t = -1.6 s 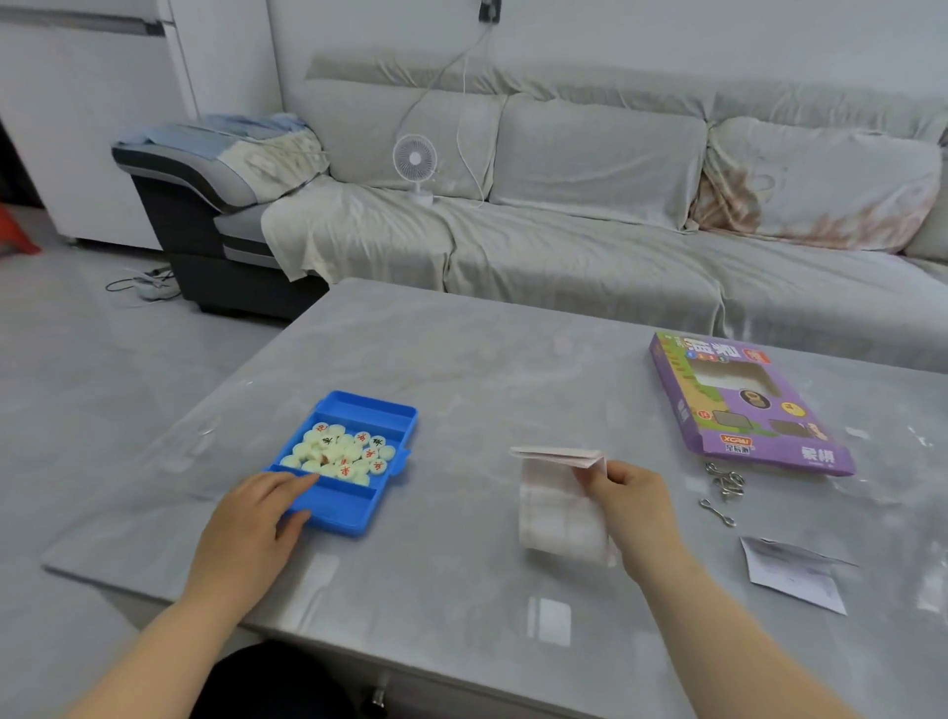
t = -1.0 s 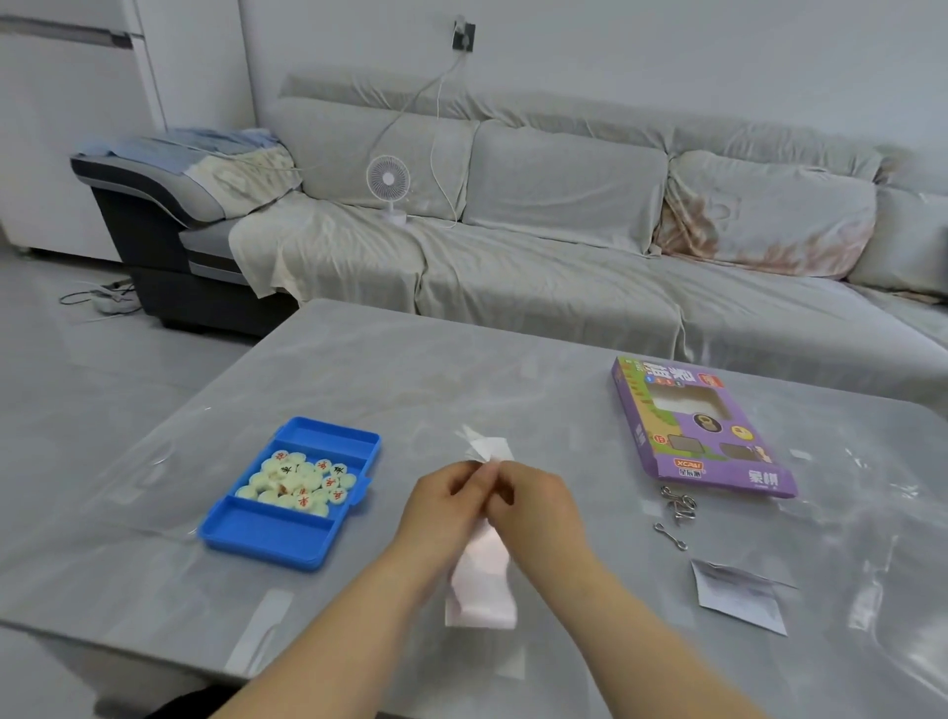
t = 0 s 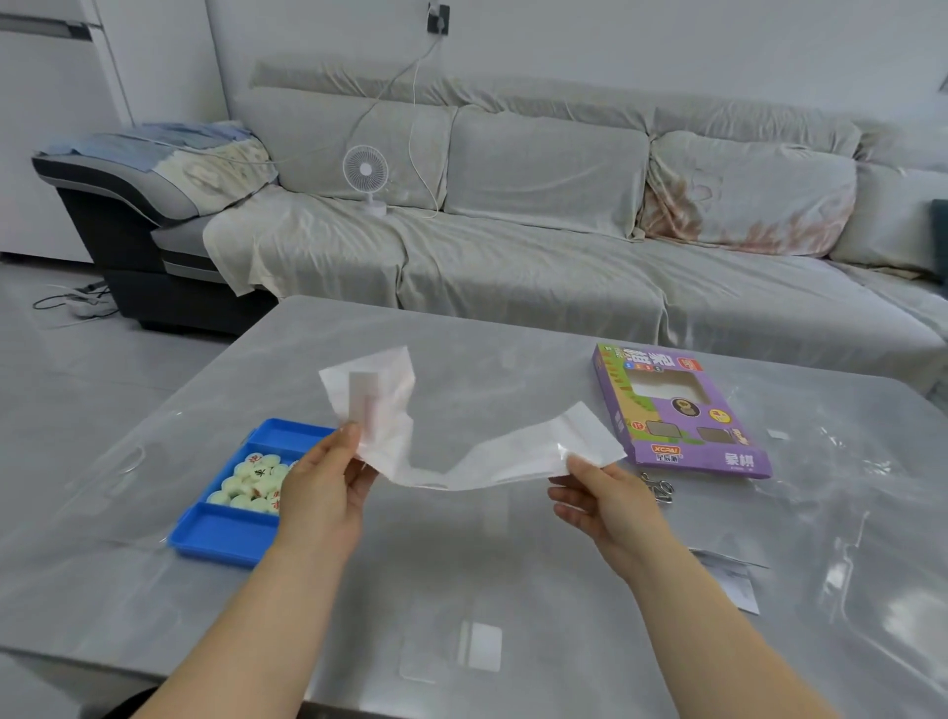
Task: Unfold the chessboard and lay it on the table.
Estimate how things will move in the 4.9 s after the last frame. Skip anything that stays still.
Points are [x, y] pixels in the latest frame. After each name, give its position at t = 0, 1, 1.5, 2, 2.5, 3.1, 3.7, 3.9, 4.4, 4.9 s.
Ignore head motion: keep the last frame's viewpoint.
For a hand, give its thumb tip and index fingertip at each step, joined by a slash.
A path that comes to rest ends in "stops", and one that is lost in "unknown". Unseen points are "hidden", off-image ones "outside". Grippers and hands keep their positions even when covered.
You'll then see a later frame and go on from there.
white chessboard sheet with red grid: [467, 463] [471, 468] [480, 533] [500, 557] [474, 532] [482, 523] [489, 501] [464, 488] [435, 466] [434, 464]
blue plastic tray with clear lid: [258, 491] [258, 491] [258, 491] [258, 491] [258, 491] [258, 491] [260, 476] [240, 468] stops
left hand: [357, 424]/[362, 417] [414, 409]/[415, 416] [460, 420]/[461, 437] [455, 435]/[485, 448] [466, 451]/[463, 457] [361, 430]/[364, 446] [315, 483]/[320, 438] [300, 469]/[296, 431] [305, 474]/[298, 435] [173, 505]/[161, 516]
right hand: [561, 456]/[554, 465] [522, 432]/[508, 438] [502, 437]/[515, 456] [482, 456]/[471, 459] [522, 441]/[529, 456] [606, 448]/[602, 455] [594, 448]/[591, 458] [572, 427]/[583, 418] [405, 499]/[416, 451] [399, 459]/[418, 447]

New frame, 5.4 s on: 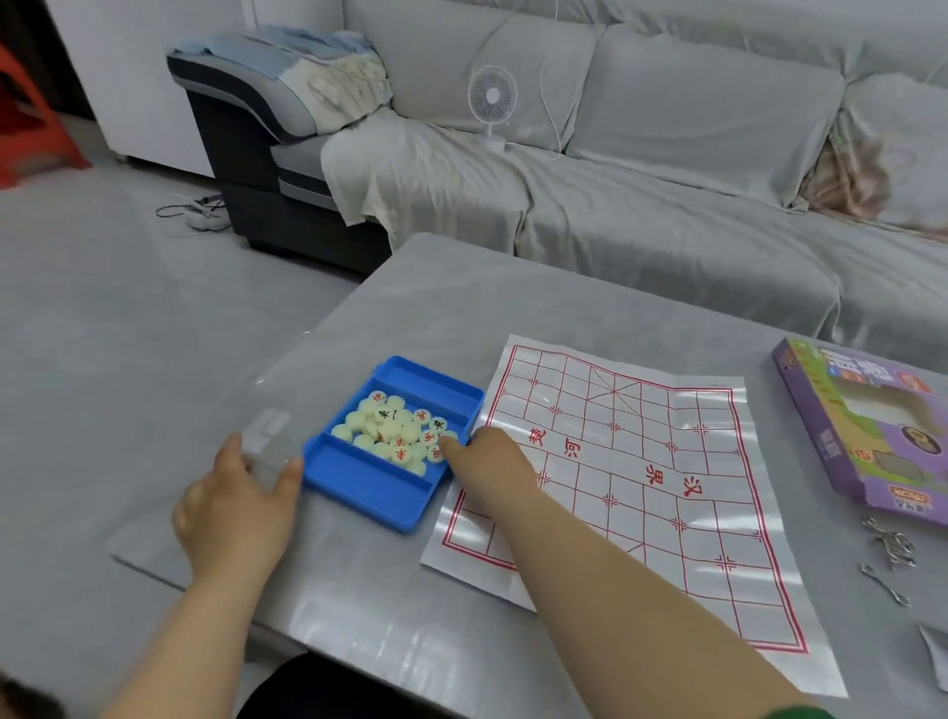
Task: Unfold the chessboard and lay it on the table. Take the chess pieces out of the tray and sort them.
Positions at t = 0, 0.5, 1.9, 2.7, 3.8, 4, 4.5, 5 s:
blue plastic tray with clear lid: [394, 439] [415, 407] outside [920, 577] outside outside outside outside
small folded paper leaflet: [936, 655] [936, 655] outside outside stops
round cream chess piece, red character: hidden hidden hidden hidden hidden hidden [834, 583] [905, 595]
left hand: [294, 459]/[233, 437] [311, 425]/[258, 410] [738, 554]/[749, 527] [709, 546]/[702, 506] [763, 581]/[758, 531] [756, 578]/[757, 530] [735, 577]/[735, 535] [733, 578]/[733, 536]
right hand: [442, 434]/[456, 450] [464, 416]/[460, 418] outside/[925, 601] [901, 589]/[886, 547] [843, 628]/[809, 554] [835, 625]/[802, 556] [830, 582]/[805, 566] [893, 577]/[919, 584]

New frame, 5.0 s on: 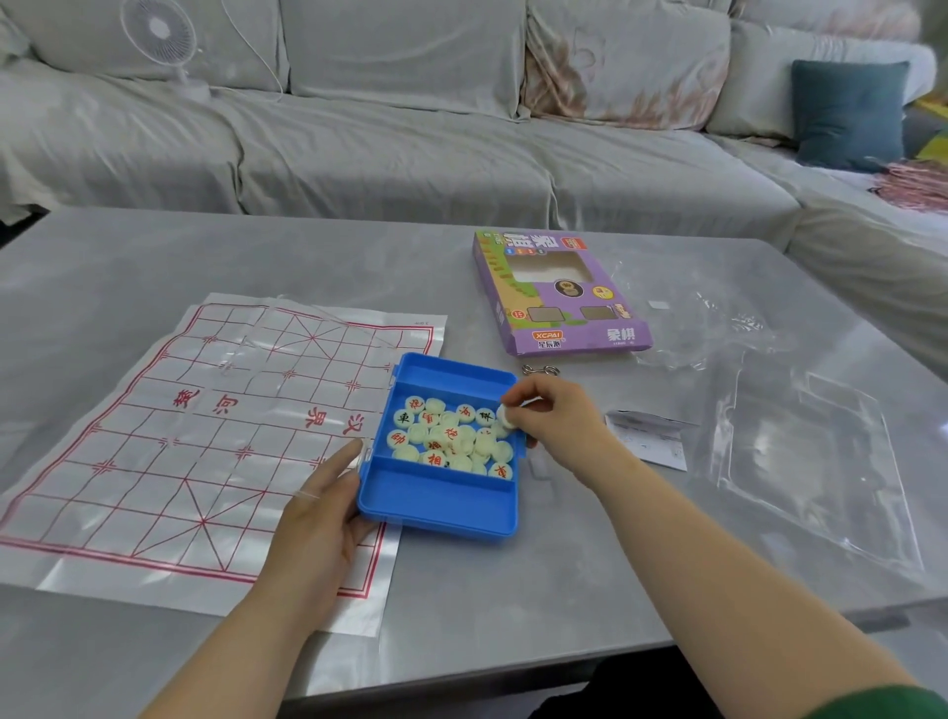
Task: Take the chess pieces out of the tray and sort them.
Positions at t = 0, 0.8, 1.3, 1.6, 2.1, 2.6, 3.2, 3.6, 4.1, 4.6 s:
blue plastic tray with clear lid: [446, 443] [443, 445] [442, 442] [437, 439] [432, 437] [435, 438] [433, 437] [430, 436] stops
round cream chess piece, red character: [507, 417] [544, 490] stops
round cream chess piece, black character: hidden [497, 420] [487, 414] [484, 400] [586, 486] [573, 493] [555, 504] [542, 511] stops
round cream chess piece, red character: hidden hidden hidden hidden hidden hidden [438, 421] [485, 404] [559, 499] hidden
left hand: [359, 461]/[364, 423] [356, 460]/[355, 420] [355, 460]/[357, 423] [352, 457]/[350, 422] [347, 460]/[347, 424] [351, 459]/[348, 418] [356, 459]/[350, 425] stops
right hand: [503, 406]/[504, 404] [489, 414]/[510, 410] [489, 403]/[494, 393] [489, 387]/[497, 383] [581, 471]/[573, 463] [515, 435]/[500, 399] [423, 426]/[415, 404] [475, 403]/[465, 382] [542, 501]/[533, 467] [435, 436]/[420, 412]

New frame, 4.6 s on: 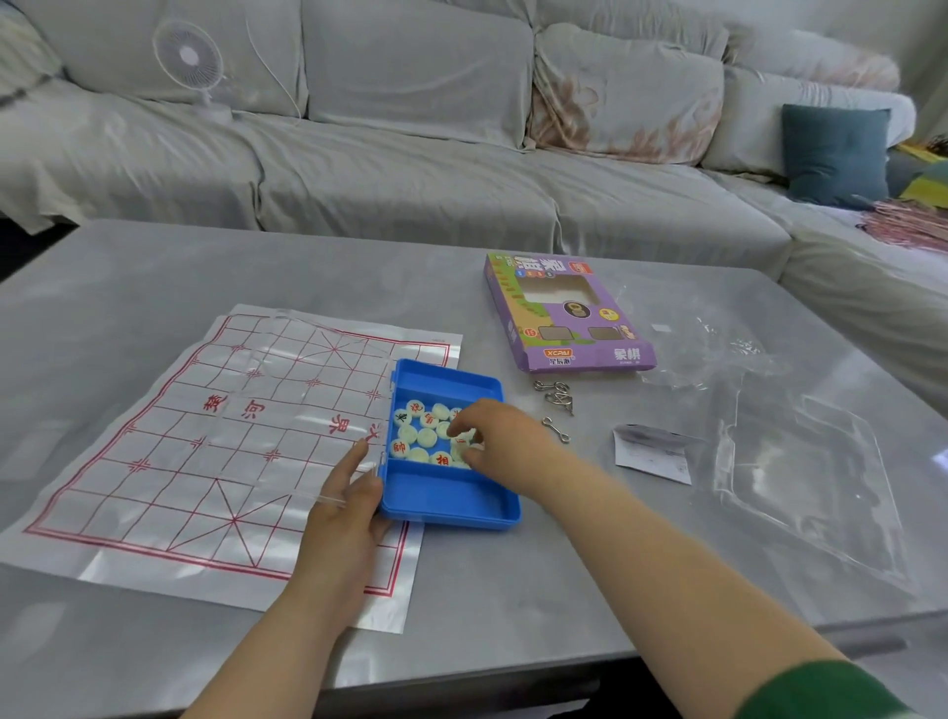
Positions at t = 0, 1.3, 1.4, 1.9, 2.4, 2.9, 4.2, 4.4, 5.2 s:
small bunch of cream chess pieces: hidden [470, 439] [460, 438] [552, 459] [572, 483] stops
pair of cream chess pieces: hidden hidden hidden hidden hidden hidden [427, 450] [426, 449] [565, 461]
left hand: [376, 464]/[373, 430] [346, 468]/[343, 432] [349, 467]/[345, 433] [339, 465]/[338, 435] stops
right hand: [456, 443]/[440, 421] [461, 442]/[450, 424] [453, 443]/[439, 421] [536, 456]/[524, 445] [550, 484]/[532, 465] [530, 421]/[512, 402] [422, 450]/[416, 435] [419, 447]/[417, 434] [556, 440]/[548, 415]

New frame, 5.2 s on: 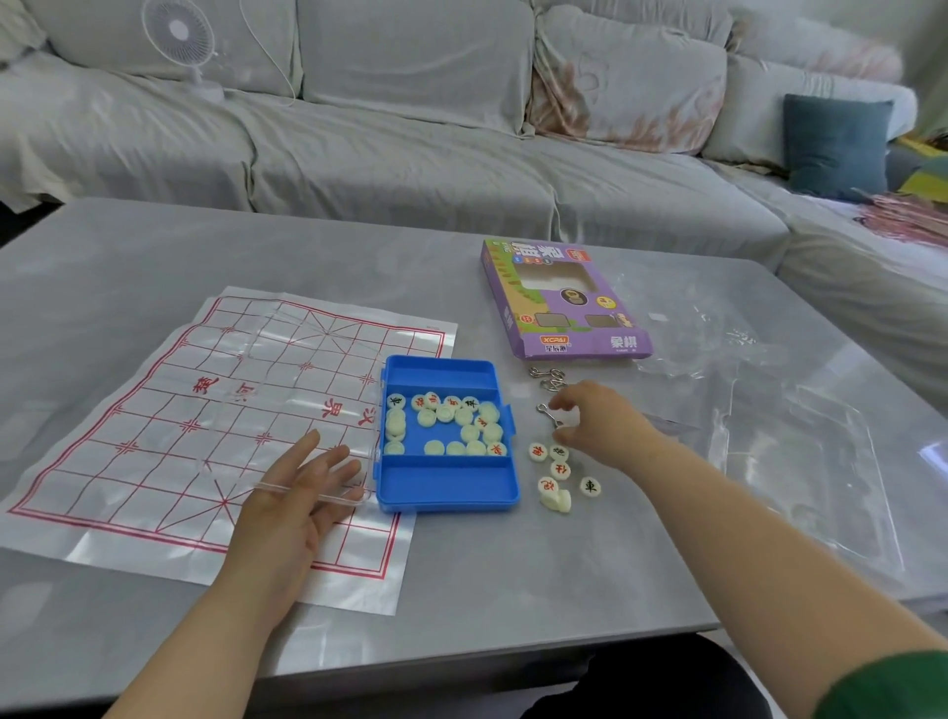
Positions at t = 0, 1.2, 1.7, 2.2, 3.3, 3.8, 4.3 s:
pair of cream chess pieces: hidden [417, 425] [534, 387] stops
left hand: [329, 448]/[330, 415] [329, 451]/[326, 418] [322, 451]/[319, 418] stops
right hand: [551, 426]/[544, 402] [413, 432]/[409, 408] [528, 390]/[527, 375] [544, 434]/[534, 413] [506, 426]/[493, 400] [389, 442]/[372, 385] [390, 432]/[385, 413]

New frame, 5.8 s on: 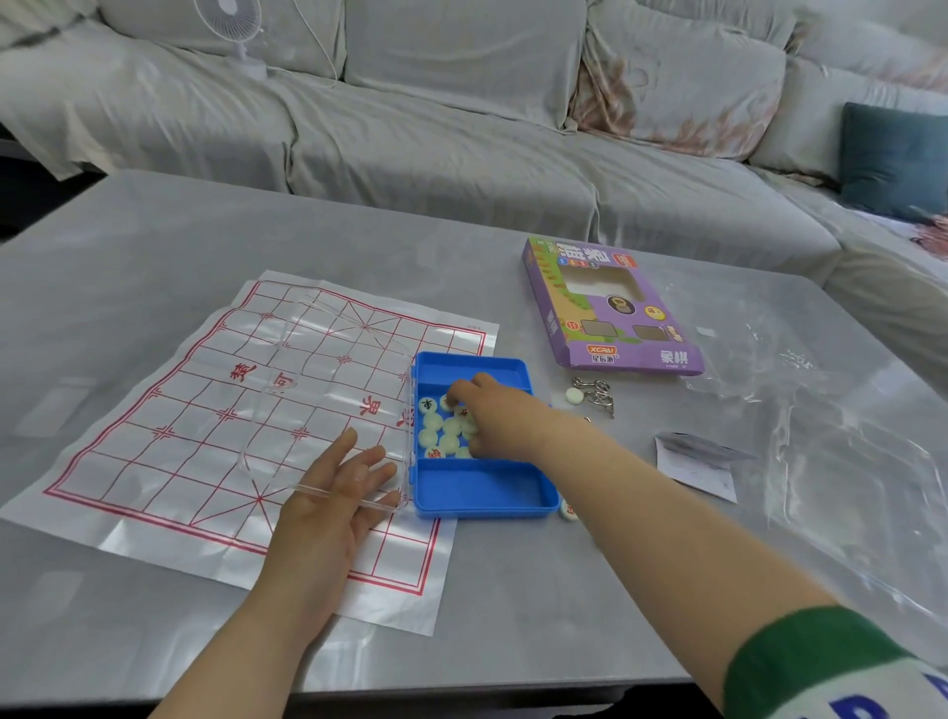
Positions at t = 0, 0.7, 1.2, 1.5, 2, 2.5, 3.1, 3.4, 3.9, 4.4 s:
round cream chess piece: [461, 411] [494, 395] [592, 429] [595, 438] hidden hidden hidden hidden hidden hidden
round cream chess piece: hidden hidden hidden hidden hidden hidden [465, 419] [475, 421] [484, 415] [548, 409]
left hand: [364, 451]/[363, 418] [364, 444]/[362, 414] [365, 455]/[361, 416] [367, 453]/[361, 416] [362, 450]/[361, 416] [363, 452]/[361, 418] [361, 448]/[355, 416] [362, 446]/[359, 416] [365, 450]/[360, 415] [347, 460]/[341, 423]
right hand: [466, 442]/[441, 393] [487, 408]/[485, 387] [584, 439]/[582, 428] [593, 440]/[587, 422] [525, 417]/[513, 403] [458, 436]/[446, 401] [449, 442]/[448, 408] [456, 445]/[460, 422] [471, 432]/[467, 418] [535, 409]/[529, 408]

